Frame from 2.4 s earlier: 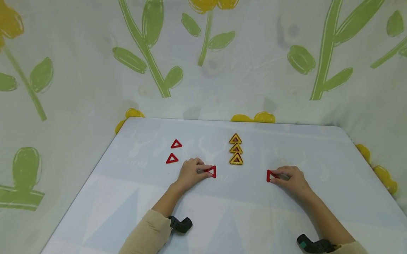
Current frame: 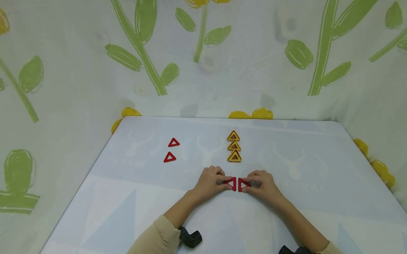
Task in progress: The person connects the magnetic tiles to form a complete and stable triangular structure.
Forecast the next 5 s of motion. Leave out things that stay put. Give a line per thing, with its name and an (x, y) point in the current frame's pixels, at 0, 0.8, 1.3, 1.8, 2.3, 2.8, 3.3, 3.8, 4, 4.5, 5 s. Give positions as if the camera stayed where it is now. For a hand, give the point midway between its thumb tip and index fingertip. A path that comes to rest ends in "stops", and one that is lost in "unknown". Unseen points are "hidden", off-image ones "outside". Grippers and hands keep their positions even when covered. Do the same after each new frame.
red and yellow triangular magnetic tile: (170, 157) (170, 157) (170, 157) (170, 157) (170, 157) (170, 157) (173, 159) (177, 161) (181, 160) (188, 162) (195, 163)
left hand: (231, 184) (226, 181) (206, 174) (183, 164) (166, 156) (167, 157) (170, 160) (175, 161) (179, 161) (186, 162) (193, 163)

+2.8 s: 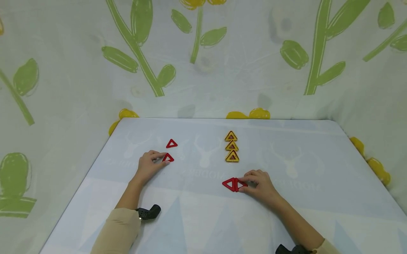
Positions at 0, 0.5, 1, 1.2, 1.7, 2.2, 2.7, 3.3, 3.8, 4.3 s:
red and yellow triangular magnetic tile: (168, 158) (170, 160) (175, 161) (178, 161) (186, 162) (193, 164) (199, 166) (208, 169) (215, 172) (219, 175)
left hand: (165, 159) (168, 161) (173, 162) (176, 162) (184, 163) (191, 164) (197, 166) (207, 169) (213, 173) (217, 175)

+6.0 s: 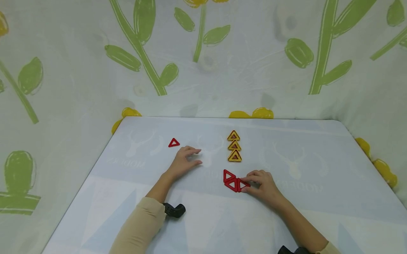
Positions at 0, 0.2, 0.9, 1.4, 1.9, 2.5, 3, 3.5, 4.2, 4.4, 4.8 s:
red and yellow triangular magnetic tile: (174, 143) (174, 143) (174, 143) (175, 144) (179, 150) (183, 159) (187, 165) (195, 171) (206, 181) (210, 185) (220, 189)
left hand: (200, 157) (192, 153) (176, 143) (177, 143) (180, 150) (183, 159) (188, 166) (195, 172) (208, 182) (212, 185) (222, 190)

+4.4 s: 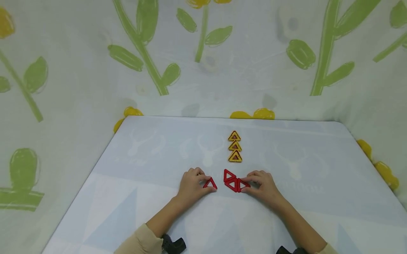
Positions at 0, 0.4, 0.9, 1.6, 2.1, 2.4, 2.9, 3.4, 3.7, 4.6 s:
red and yellow triangular magnetic tile: (242, 185) (242, 185) (241, 185) (241, 185) (241, 185) (242, 185) (240, 178) (239, 177) (240, 176) (236, 177)
red and yellow triangular magnetic tile: (211, 184) (220, 189) (226, 191) (228, 194) (228, 194) (231, 196) (234, 192) stops
left hand: (212, 185) (222, 190) (227, 193) (223, 176) (223, 178) (224, 180) stops

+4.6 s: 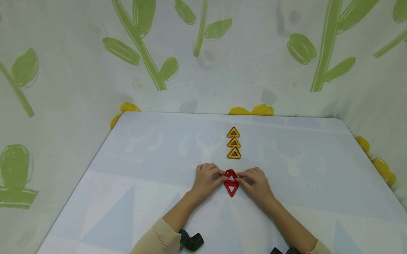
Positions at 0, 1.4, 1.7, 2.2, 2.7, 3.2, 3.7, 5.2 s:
red and yellow triangular magnetic tile: (231, 179) (232, 181) (231, 181) (232, 182) (232, 181) (231, 180) (233, 182) (233, 170)
red and yellow triangular magnetic tile: (235, 174) (234, 177) (233, 177) (233, 178) (230, 176) (229, 176) (230, 178) (231, 166)
red and yellow triangular magnetic tile: (228, 174) (228, 176) (228, 179) (229, 181) (230, 182) (229, 181) (231, 183) (233, 171)
red and yellow triangular magnetic tile: (231, 188) (232, 190) (236, 189) (241, 186) (242, 182) (241, 180) (237, 182) (236, 167)
right hand: (236, 179) (233, 185) (231, 189) (237, 184) (242, 183) (242, 182) (238, 184) (238, 173)

